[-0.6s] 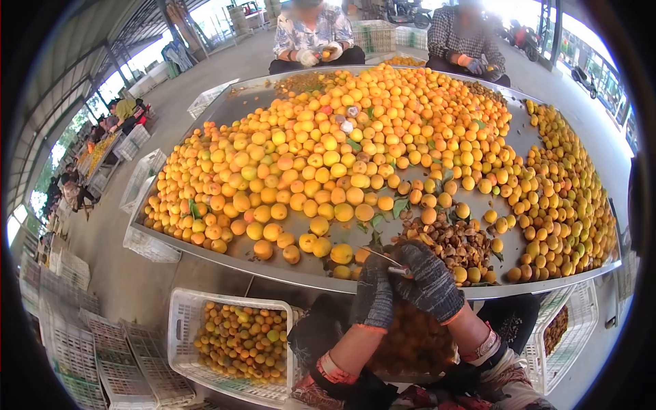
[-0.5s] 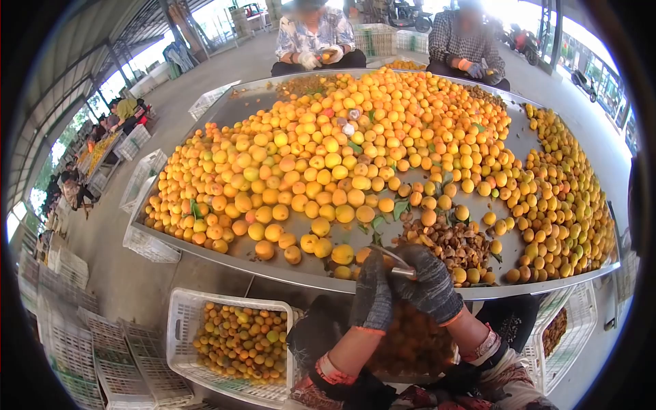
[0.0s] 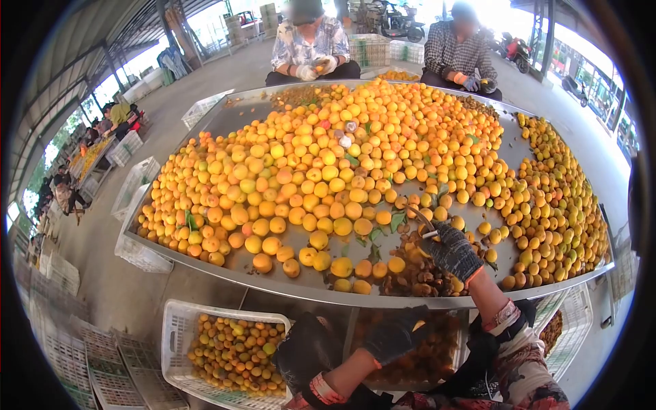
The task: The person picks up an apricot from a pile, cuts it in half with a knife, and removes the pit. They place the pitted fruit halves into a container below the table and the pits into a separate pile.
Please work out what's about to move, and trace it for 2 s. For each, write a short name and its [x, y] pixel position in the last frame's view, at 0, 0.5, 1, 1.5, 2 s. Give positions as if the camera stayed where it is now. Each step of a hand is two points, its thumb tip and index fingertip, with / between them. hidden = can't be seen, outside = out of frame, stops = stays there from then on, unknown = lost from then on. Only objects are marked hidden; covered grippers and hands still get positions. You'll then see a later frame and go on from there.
small curved knife: [423, 220] [394, 163] [349, 167] [328, 159] [303, 154]
left hand: [427, 328]/[425, 311] [398, 287]/[398, 274] [344, 255]/[348, 244] [299, 246]/[309, 239] [292, 244]/[302, 237]
right hand: [431, 231]/[425, 231] [393, 184]/[395, 182] [352, 188]/[355, 184] [332, 175]/[333, 172] [313, 165]/[309, 153]

